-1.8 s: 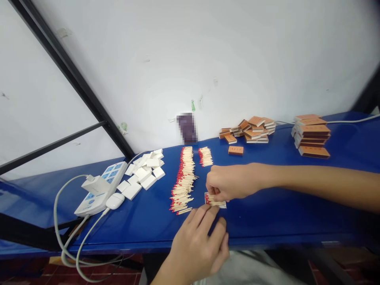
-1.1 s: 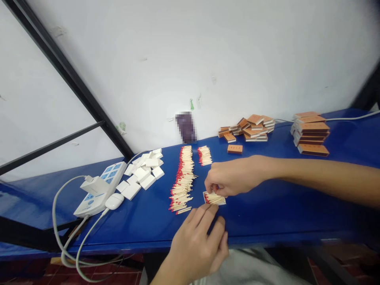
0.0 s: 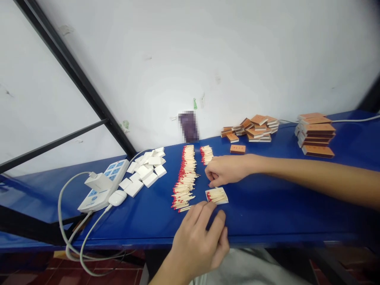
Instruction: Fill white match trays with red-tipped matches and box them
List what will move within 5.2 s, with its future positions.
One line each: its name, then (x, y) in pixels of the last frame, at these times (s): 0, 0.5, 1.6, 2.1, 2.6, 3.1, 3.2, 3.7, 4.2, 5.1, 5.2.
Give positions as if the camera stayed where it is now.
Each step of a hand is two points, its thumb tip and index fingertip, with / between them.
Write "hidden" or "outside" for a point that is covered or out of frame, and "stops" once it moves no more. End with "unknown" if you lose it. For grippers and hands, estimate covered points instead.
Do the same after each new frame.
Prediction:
single red-tipped match: hidden hidden (197, 177) (197, 177) (197, 176) (198, 176) (197, 176) (201, 174) (210, 165) stops
left hand: (221, 227)/(225, 214) (220, 225)/(223, 214) (222, 229)/(221, 232) (225, 231)/(228, 213) (225, 231)/(228, 214) stops
right hand: (213, 185)/(216, 184) (218, 191)/(218, 195) (227, 207)/(229, 195) (205, 170)/(205, 169) (201, 175)/(202, 178) (203, 175)/(202, 178) (202, 176)/(200, 177) (208, 178)/(207, 178) (220, 164)/(221, 166) (215, 164)/(218, 167) (216, 164)/(218, 167)

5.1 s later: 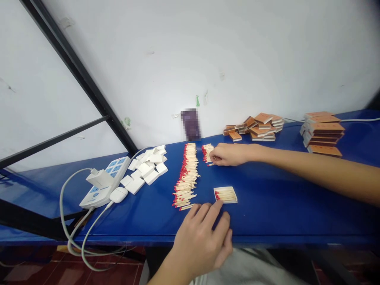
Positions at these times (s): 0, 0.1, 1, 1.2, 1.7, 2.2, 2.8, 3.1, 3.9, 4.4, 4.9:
right hand: (217, 163)/(220, 166) (218, 163)/(220, 166) (217, 165)/(219, 169) (217, 166)/(219, 169) (217, 165)/(222, 169) (217, 164)/(221, 167) (217, 164)/(219, 166) (217, 165)/(219, 167) (218, 165)/(210, 168) (218, 166)/(211, 169) (217, 164)/(213, 168)

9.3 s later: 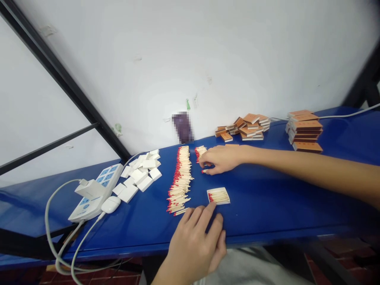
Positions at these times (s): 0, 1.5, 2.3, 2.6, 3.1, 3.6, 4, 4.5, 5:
right hand: (208, 173)/(207, 171) (208, 163)/(210, 165) (206, 168)/(213, 169) (206, 165)/(210, 168) (209, 163)/(205, 168) (208, 160)/(205, 165) (208, 163)/(212, 167) (213, 163)/(215, 168) (212, 165)/(222, 167)

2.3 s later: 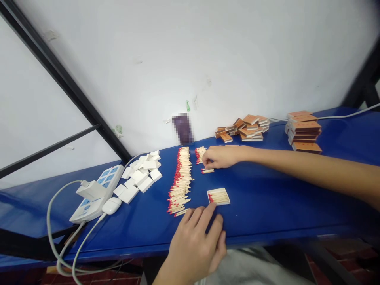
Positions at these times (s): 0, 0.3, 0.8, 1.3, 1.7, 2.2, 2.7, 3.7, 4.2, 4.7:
right hand: (206, 169)/(213, 170) (206, 166)/(210, 169) (209, 164)/(205, 168) (208, 161)/(205, 166) (208, 163)/(212, 168) (213, 164)/(215, 169) (212, 166)/(222, 168) (205, 171)/(216, 168) (205, 168)/(216, 167) (213, 165)/(221, 168)

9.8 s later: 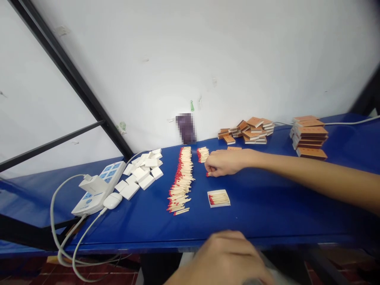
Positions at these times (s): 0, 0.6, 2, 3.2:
small bunch of red-tipped matches: (211, 173) (212, 176) (215, 193) (216, 196)
right hand: (214, 175)/(213, 176) (216, 179)/(216, 179) (223, 197)/(222, 196) (223, 198)/(216, 191)

